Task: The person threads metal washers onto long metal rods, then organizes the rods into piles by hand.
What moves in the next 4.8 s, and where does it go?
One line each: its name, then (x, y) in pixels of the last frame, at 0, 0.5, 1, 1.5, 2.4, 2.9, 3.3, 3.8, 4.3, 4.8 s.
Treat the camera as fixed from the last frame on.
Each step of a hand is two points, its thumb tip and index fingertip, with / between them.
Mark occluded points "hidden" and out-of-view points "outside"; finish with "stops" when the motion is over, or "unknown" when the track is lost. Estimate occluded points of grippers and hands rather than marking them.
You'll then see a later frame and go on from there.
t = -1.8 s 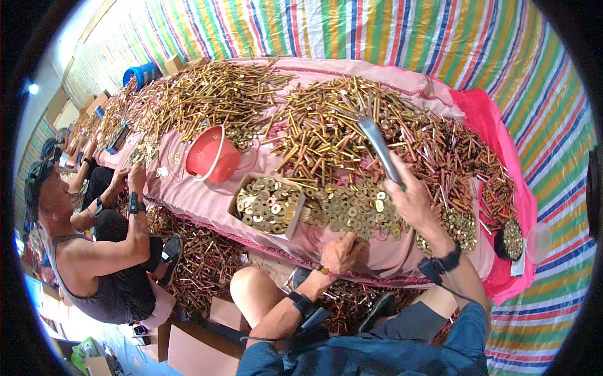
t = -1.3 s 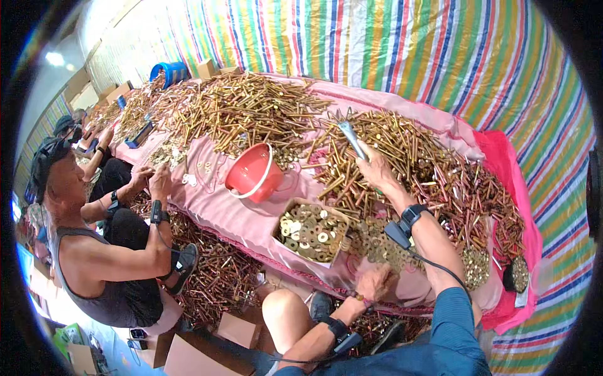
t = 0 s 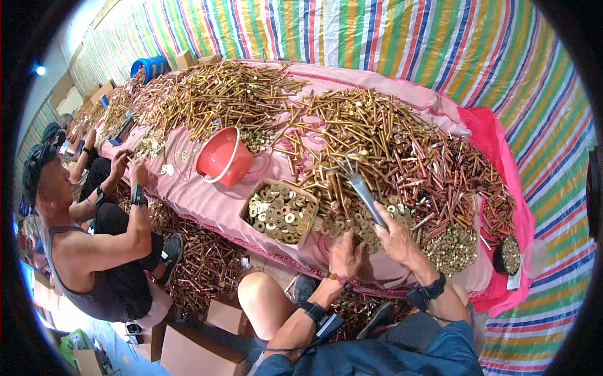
hand rake with green handle: (366, 196) (375, 170) (357, 161) (389, 199) (369, 159) (385, 198) (392, 211) (365, 164) (404, 199) (376, 189)
left hand: (363, 245)/(353, 240) (365, 245)/(355, 237) (351, 238)/(344, 237) (360, 241)/(349, 239) stops
right hand: (378, 227)/(379, 200) (390, 202)/(389, 177) (369, 178)/(366, 161) (400, 225)/(400, 200) (380, 175)/(377, 159) (392, 224)/(395, 201) (399, 240)/(403, 217) (378, 189)/(377, 168) (414, 223)/(414, 198) (377, 216)/(376, 198)

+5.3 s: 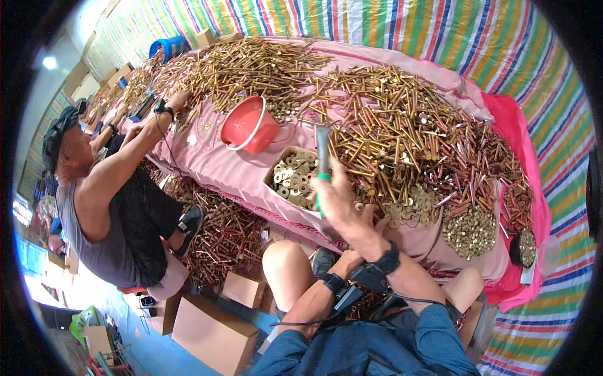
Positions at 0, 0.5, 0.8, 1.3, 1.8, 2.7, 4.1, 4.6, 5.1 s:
hand rake with green handle: (323, 162) (301, 173) stops
metal bolt rod: hidden hidden hidden (372, 227) (366, 222) (362, 213) (387, 226) (389, 226) (392, 228)
left hand: (379, 219)/(368, 209) (382, 220)/(369, 209) (380, 220)/(374, 211) (378, 231)/(374, 224) (373, 221)/(371, 217) (367, 205)/(365, 208) (392, 226)/(391, 222) (395, 229)/(394, 226) (399, 227)/(396, 228)
right hand: (313, 181)/(326, 154) (296, 204)/(297, 193) (378, 202)/(377, 198) (375, 205)/(380, 197) (374, 202)/(380, 195) (405, 225)/(408, 222) (411, 214)/(407, 220) (410, 213)/(411, 215) (446, 196)/(458, 195)

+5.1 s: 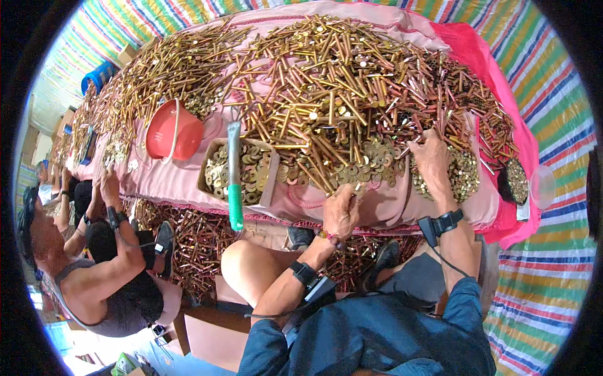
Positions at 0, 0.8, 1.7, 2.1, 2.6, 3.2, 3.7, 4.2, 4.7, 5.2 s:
metal bolt rod: (353, 195) (354, 194) (364, 194) (356, 192) (363, 189) (358, 191) (361, 196) (352, 188) (365, 191) (372, 194)
copper-colored metal sleeve: hidden (409, 143) (380, 176) (369, 183) hidden hidden hidden hidden hidden hidden
copper-colored metal sleeve: hidden hidden hidden hidden hidden hidden hidden (418, 191) (415, 173) (396, 169)
left hand: (360, 192)/(358, 193) (358, 193)/(358, 190) (368, 196)/(366, 194) (354, 202)/(353, 182) (366, 192)/(360, 177) (351, 192)/(352, 185) (357, 196)/(353, 185) (361, 187)/(360, 184) (372, 194)/(369, 187) (376, 196)/(375, 184)
right hand: (410, 142)/(424, 138) (407, 140)/(413, 148) (380, 171)/(389, 173) (365, 187)/(377, 187) (366, 191)/(371, 185) (368, 190)/(374, 187) (367, 196)/(370, 190) (421, 193)/(424, 203) (408, 181)/(406, 190) (388, 183)/(402, 157)

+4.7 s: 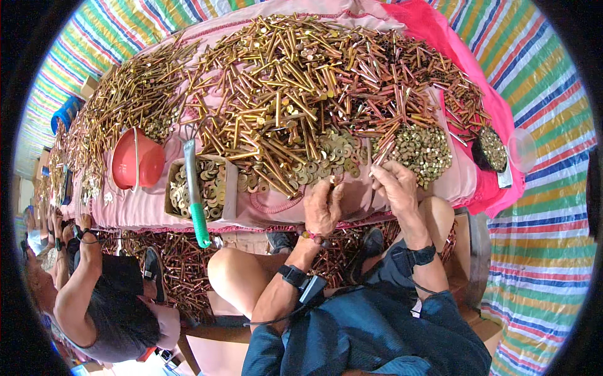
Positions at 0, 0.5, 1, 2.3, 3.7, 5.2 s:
metal bolt rod: (331, 185) (338, 188) (332, 186) (342, 183) (342, 182) (350, 176)
copper-colored metal sleeve: (381, 159) (357, 159) (385, 152) hidden hidden hidden
left hand: (339, 187)/(335, 181) (343, 188)/(340, 177) (340, 186)/(336, 177) (346, 187)/(341, 178) (346, 192)/(342, 179) (352, 193)/(347, 173)
right hand: (374, 168)/(374, 177) (350, 174)/(362, 144) (387, 154)/(386, 146) (352, 175)/(349, 171) (342, 176)/(346, 166) (352, 171)/(354, 161)

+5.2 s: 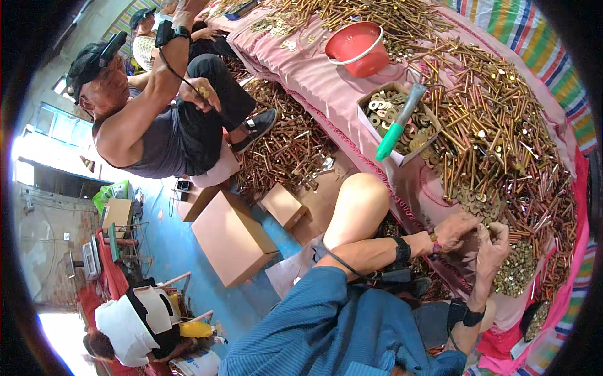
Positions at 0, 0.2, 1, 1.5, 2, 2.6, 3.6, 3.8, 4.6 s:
metal bolt rod: (477, 228) (480, 224) (468, 230) (468, 229) (458, 255) hidden hidden hidden hidden
copper-colored metal sleeve: hidden hidden hidden hidden (491, 189) (481, 220) hidden hidden (480, 223)
left hand: (464, 239)/(477, 225) (463, 240)/(476, 224) (457, 239)/(468, 229) (456, 233)/(467, 227) (452, 256)/(465, 250) (459, 204)/(457, 202) (441, 179)/(430, 177) (439, 178)/(431, 181) (465, 217)/(469, 207)
right hand: (483, 227)/(488, 222) (483, 226)/(489, 218) (470, 229)/(480, 223) (471, 228)/(478, 228) (483, 193)/(485, 203) (475, 232)/(477, 234) (456, 227)/(465, 217) (457, 224)/(465, 217) (474, 233)/(474, 228)

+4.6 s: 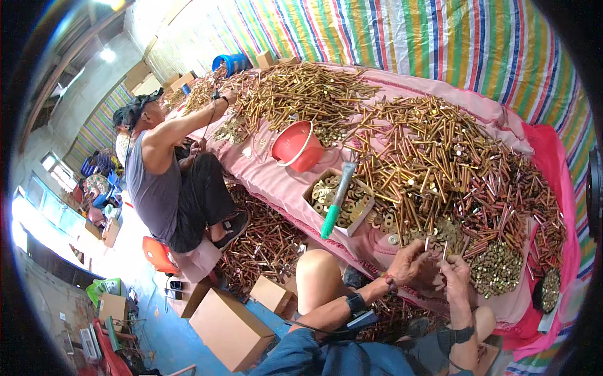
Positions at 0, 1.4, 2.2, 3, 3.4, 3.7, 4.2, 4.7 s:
copper-colored metal sleeve: (445, 252) (459, 244) hidden hidden hidden hidden hidden hidden
metal bolt rod: (425, 246) (430, 253) (423, 249) (429, 257) (432, 260) (435, 259) (430, 256) (425, 257)
left hand: (427, 254)/(428, 244) (428, 258)/(432, 251) (427, 253)/(426, 252) (429, 262)/(433, 253) stops
right hand: (442, 263)/(442, 258) (456, 247)/(476, 228) (457, 254)/(459, 255) (447, 245)/(446, 255) (442, 248)/(443, 256) (447, 247)/(446, 254) (459, 234)/(454, 231) (432, 252)/(450, 224)

